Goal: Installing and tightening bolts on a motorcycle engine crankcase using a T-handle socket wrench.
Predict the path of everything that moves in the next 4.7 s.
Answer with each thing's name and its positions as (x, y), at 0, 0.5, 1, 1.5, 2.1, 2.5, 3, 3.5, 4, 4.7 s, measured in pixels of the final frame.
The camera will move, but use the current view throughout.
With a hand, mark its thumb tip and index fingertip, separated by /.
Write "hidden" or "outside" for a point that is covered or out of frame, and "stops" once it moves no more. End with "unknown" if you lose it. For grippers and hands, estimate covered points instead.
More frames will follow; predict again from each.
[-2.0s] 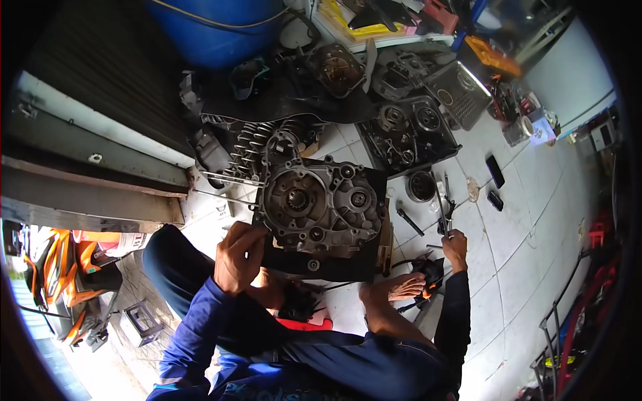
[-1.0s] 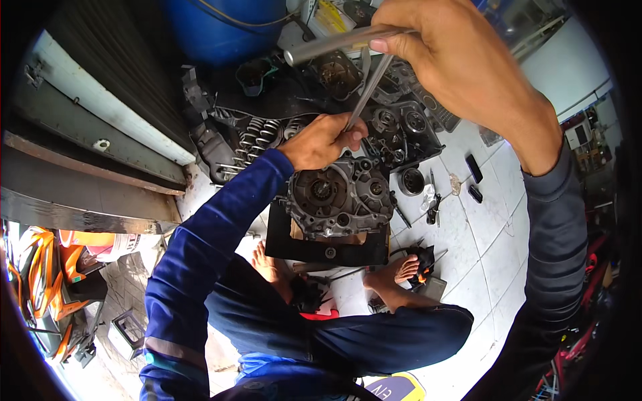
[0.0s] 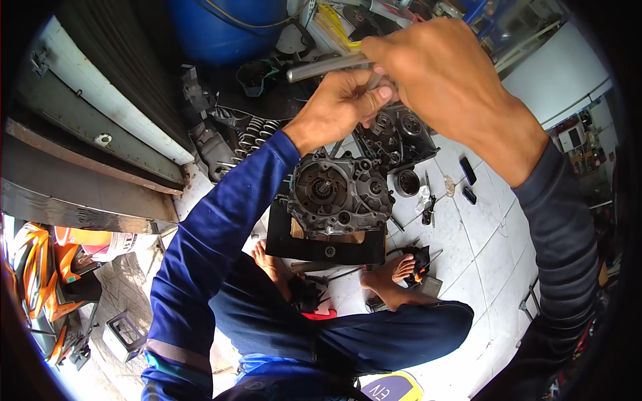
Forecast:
steel T-handle socket wrench: (373, 80) (403, 74) (387, 72) (372, 88) (391, 80) (396, 92) (379, 100) (384, 95) (390, 89) (380, 218)
left hand: (392, 92)/(396, 102) (411, 91)/(405, 108) (403, 87)/(399, 103) (403, 97)/(399, 103) (410, 102)/(399, 119) (411, 110)/(392, 131) (397, 120)/(378, 138) (392, 114)/(368, 136) (394, 104)/(378, 118) (385, 232)/(369, 242)
right hand: (394, 74)/(365, 44) (448, 43)/outside (424, 49)/(372, 17) (404, 82)/(356, 59) (433, 20)/outside (425, 73)/(381, 52) (362, 53)/(382, 71) (375, 58)/(381, 54) (393, 50)/(407, 44) (403, 259)/(381, 250)

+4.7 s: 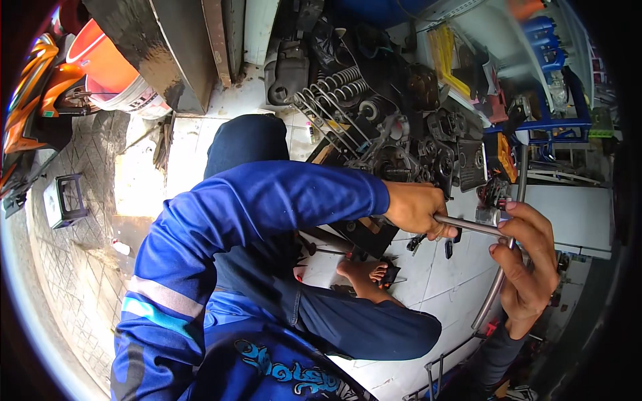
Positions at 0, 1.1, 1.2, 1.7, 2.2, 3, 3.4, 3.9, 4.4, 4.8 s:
steel T-handle socket wrench: (476, 227) (488, 236) (491, 227) (492, 216) (487, 215) (478, 220) (475, 226) (500, 231) (491, 252) (492, 250)
left hand: (456, 238)/(427, 239) (471, 252)/(450, 239) (479, 247)/(458, 237) (490, 240)/(468, 235) (486, 240)/(466, 233) (468, 244)/(444, 241) (466, 239)/(446, 234) (480, 242)/(483, 231) (475, 265)/(477, 253) (489, 264)/(477, 253)
right hand: (499, 260)/(502, 247) (561, 234)/(589, 211) (572, 243)/(587, 224) (558, 224)/(571, 200) (551, 228)/(548, 195) (475, 230)/(493, 206) (498, 199)/(501, 217) (496, 234)/(522, 226) (509, 270)/(519, 253) (506, 275)/(517, 256)

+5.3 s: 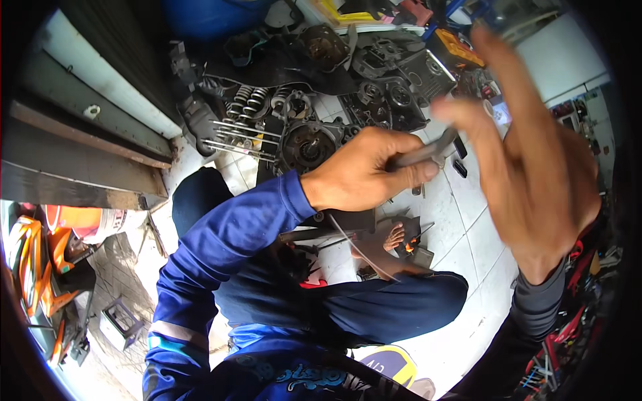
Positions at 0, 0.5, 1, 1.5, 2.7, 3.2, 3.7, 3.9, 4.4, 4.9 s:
steel T-handle socket wrench: (419, 154) (408, 154) (390, 144) (393, 76) hidden (282, 179) (379, 236) (413, 256) (281, 107) (368, 210)
left hand: (436, 173)/(421, 173) (430, 171)/(421, 172) (432, 171)/(424, 176) (395, 173)/(394, 176) (332, 177)/(352, 151) (323, 167)/(337, 162) (324, 179)/(341, 171) (364, 194)/(386, 182) (368, 182)/(389, 167) (361, 191)/(378, 171)
right hand: (470, 119)/(445, 75) (456, 149)/(431, 120) (460, 158)/(428, 121) unknown

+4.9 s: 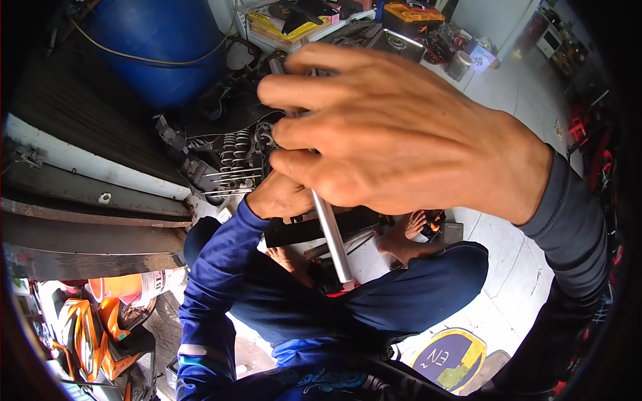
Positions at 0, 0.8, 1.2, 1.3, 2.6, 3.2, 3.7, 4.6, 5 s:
steel T-handle socket wrench: (323, 209) (272, 138) (284, 125) (280, 129) (303, 142) (288, 164) (292, 158) (301, 157) (198, 166)
left hand: (330, 192)/(339, 169) (329, 199)/(340, 176) (334, 193)/(347, 168) (334, 188)/(347, 169) (239, 153)/(287, 118) (207, 177)/(227, 110) (251, 89)/(264, 153) (213, 110)/(256, 132) (223, 180)/(231, 138)
right hand: (342, 169)/(321, 157) (300, 195)/(295, 137) (295, 175)/(300, 145) (293, 167)/(293, 134) (343, 159)/(373, 154) (412, 83)/(428, 105) (410, 74)/(423, 106) (406, 63)/(412, 80) (267, 165)/(299, 165)

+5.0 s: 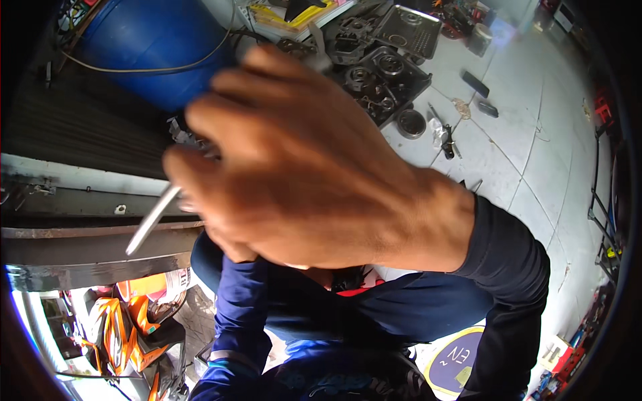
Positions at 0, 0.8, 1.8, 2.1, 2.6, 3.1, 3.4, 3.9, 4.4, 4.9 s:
steel T-handle socket wrench: (166, 198) (150, 226) (206, 153) (218, 142) (248, 123) (244, 125) (225, 149) (233, 133) (230, 133) (229, 129)
left hand: (199, 203)/(217, 150) (218, 198)/(215, 174) (204, 155)/(221, 141) (218, 154)/(233, 143) (254, 156)/(268, 149) (252, 155)/(268, 150) (254, 161)/(269, 155) (242, 163)/(260, 153) (247, 162)/(269, 148) (258, 154)/(270, 141)
right hand: (213, 201)/(249, 197) (163, 210)/(188, 205) (133, 96)/(111, 107) (160, 130)/(132, 163) (138, 96)/(103, 86) (176, 110)/(156, 137) (183, 136)/(158, 117) (174, 115)/(140, 160) (188, 121)/(219, 107) (174, 94)/(183, 109)

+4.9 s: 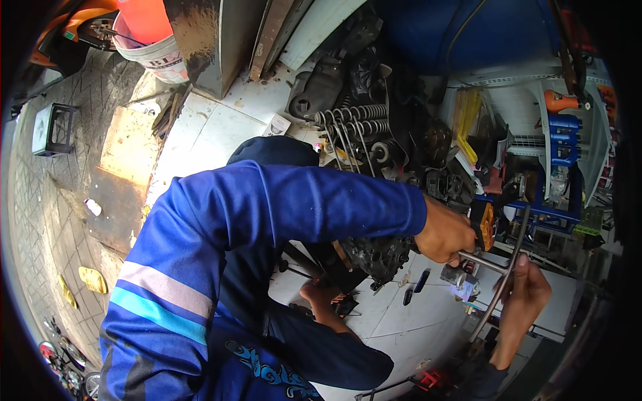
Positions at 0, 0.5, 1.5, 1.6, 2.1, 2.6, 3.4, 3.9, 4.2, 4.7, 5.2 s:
steel T-handle socket wrench: (483, 262) (479, 274) (480, 279) (487, 270) (487, 261) (497, 269) (506, 257) (482, 295) (491, 286) (504, 257) (494, 269)
left hand: (457, 268)/(454, 257) (452, 268)/(447, 257) (449, 277)/(446, 273) (452, 267)/(451, 264) (454, 262)/(454, 263) (468, 273)/(457, 263) (476, 264)/(459, 255) (461, 290)/(448, 279) (476, 284)/(463, 272) (477, 269)/(463, 256) (465, 268)/(471, 247)
right hand: (525, 262)/(516, 262) (521, 265)/(508, 285) (553, 279)/(509, 243) (514, 330)/(490, 300) (522, 264)/(517, 220) (523, 288)/(522, 265) (510, 319)/(499, 281) (558, 269)/(523, 238) (528, 261)/(548, 227) (512, 352)/(491, 304) (419, 249)/(430, 240)

